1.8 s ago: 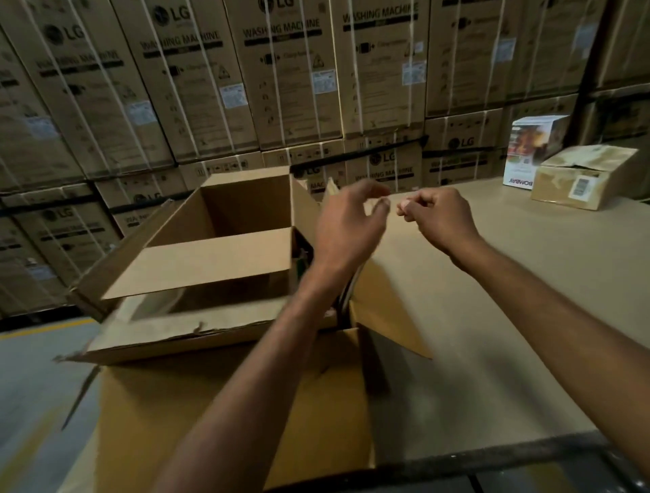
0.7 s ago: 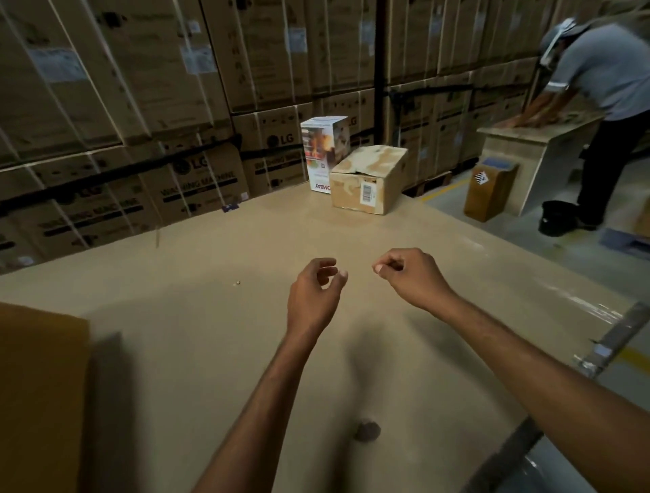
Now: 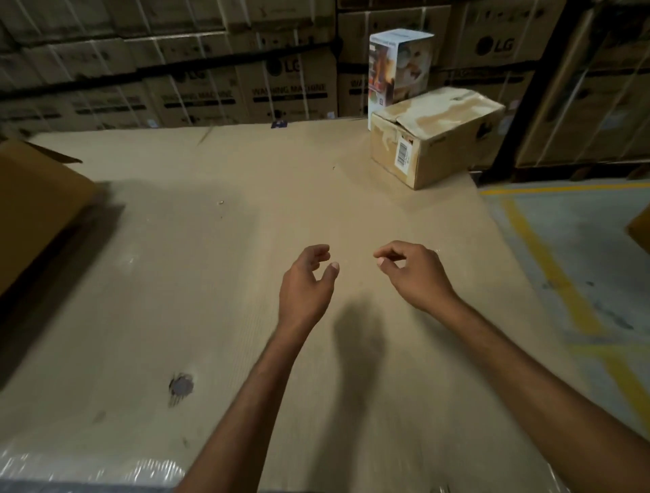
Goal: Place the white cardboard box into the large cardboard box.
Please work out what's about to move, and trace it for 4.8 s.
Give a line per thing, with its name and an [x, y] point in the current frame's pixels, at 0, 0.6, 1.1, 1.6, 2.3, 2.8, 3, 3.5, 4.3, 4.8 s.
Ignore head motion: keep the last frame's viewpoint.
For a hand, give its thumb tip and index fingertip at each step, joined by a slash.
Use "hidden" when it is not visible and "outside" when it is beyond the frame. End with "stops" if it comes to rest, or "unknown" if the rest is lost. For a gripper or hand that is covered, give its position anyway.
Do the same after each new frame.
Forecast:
worn white-topped cardboard box: [435, 135] [435, 135] [435, 135] [435, 135] [419, 151] [394, 168] [397, 178] [418, 215] outside outside
left hand: [334, 263]/[329, 248] [429, 362]/[399, 344] [573, 260]/[552, 250] [529, 183]/[514, 173] [475, 119]/[446, 125] [444, 132]/[419, 140] [447, 143]/[424, 148] [520, 185]/[496, 196] unknown
right hand: [383, 259]/[375, 258] [456, 359]/[443, 340] [592, 266]/[576, 239] [533, 156]/[523, 150] [475, 117]/[482, 116] [434, 107]/[430, 109] [443, 117]/[432, 127] [501, 151]/[457, 139] outside outside

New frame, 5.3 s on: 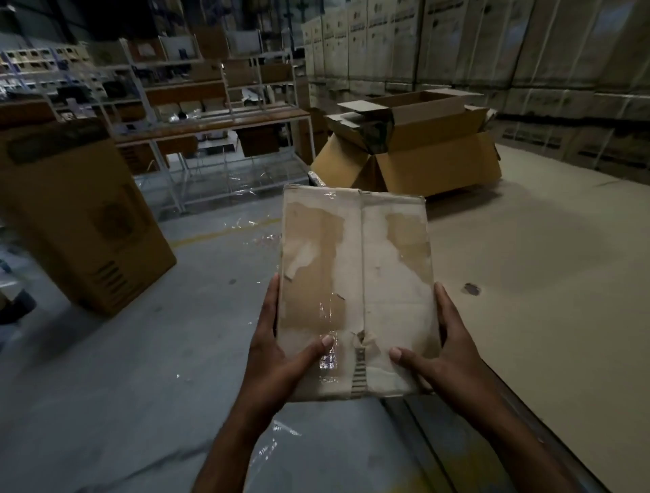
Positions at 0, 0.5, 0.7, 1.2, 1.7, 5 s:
worn white-topped cardboard box: [357, 293] [290, 167] [292, 122] [318, 46] [363, 27] [396, 117]
left hand: [329, 335]/[277, 268] [282, 198]/[248, 159] [285, 151]/[253, 116] [307, 63]/[290, 31] [350, 42]/[343, 14] [378, 124]/[390, 134]
right hand: [384, 350]/[429, 275] [318, 205]/[331, 175] [318, 156]/[328, 130] [332, 69]/[344, 46] [375, 49]/[384, 29] [416, 124]/[420, 125]

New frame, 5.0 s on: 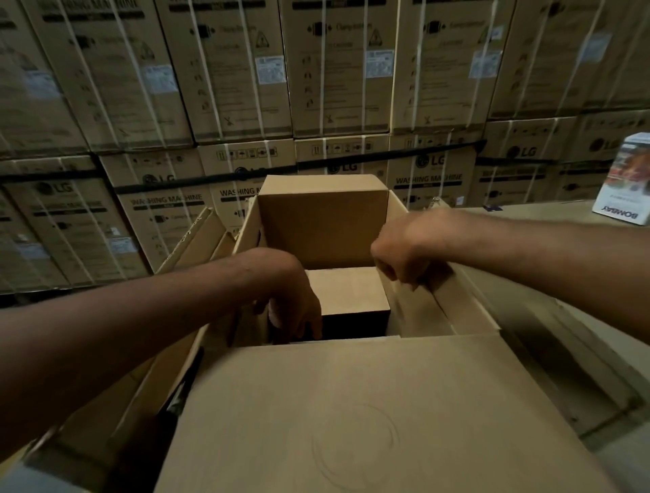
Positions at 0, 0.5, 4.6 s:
worn white-topped cardboard box: [345, 300] [332, 298] [328, 284]
left hand: [267, 344]/[298, 335] [298, 322]/[282, 308] [265, 324]/[287, 307]
right hand: [406, 285]/[400, 280] [377, 328]/[368, 316] [380, 342]/[358, 317]

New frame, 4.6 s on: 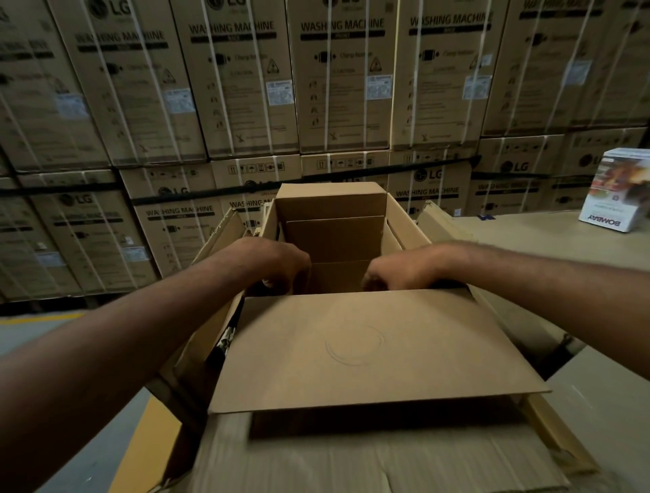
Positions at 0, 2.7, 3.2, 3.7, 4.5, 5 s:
worn white-topped cardboard box: [337, 264] hidden hidden [340, 278] [371, 259] hidden

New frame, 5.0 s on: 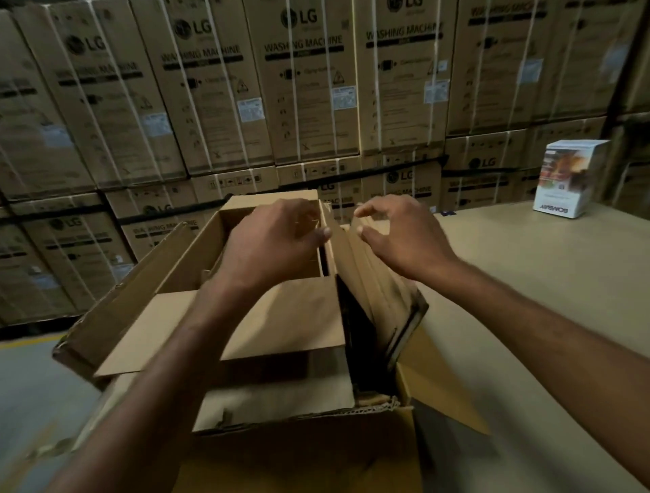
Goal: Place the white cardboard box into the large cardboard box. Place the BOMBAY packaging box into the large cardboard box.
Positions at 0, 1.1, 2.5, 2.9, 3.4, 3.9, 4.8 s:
left hand: [339, 229]/[329, 209] outside outside outside outside outside [597, 136]/[586, 146]
right hand: [363, 227]/[358, 213] outside outside outside outside outside [599, 133]/[595, 143]

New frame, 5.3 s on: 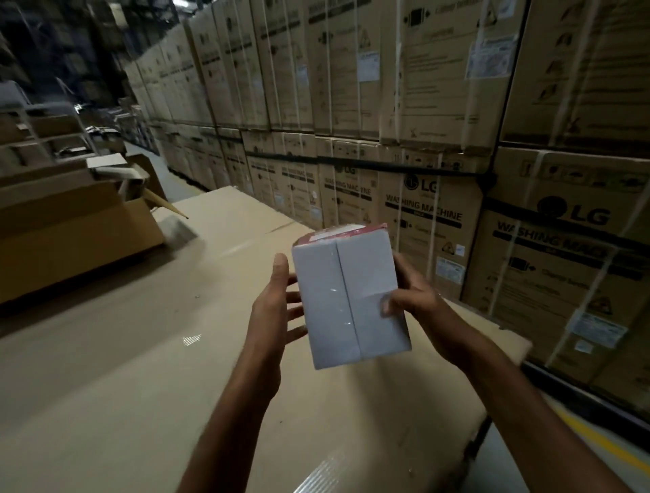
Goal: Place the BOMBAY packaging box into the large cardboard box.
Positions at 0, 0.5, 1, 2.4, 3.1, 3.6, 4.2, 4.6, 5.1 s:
BOMBAY packaging box: [350, 295] [284, 390] [148, 491] outside outside outside outside outside [16, 143]
left hand: [281, 254]/[309, 270] [78, 424]/[169, 408] outside unknown
right hand: [380, 307]/[365, 252] [257, 391]/[274, 362] outside unknown

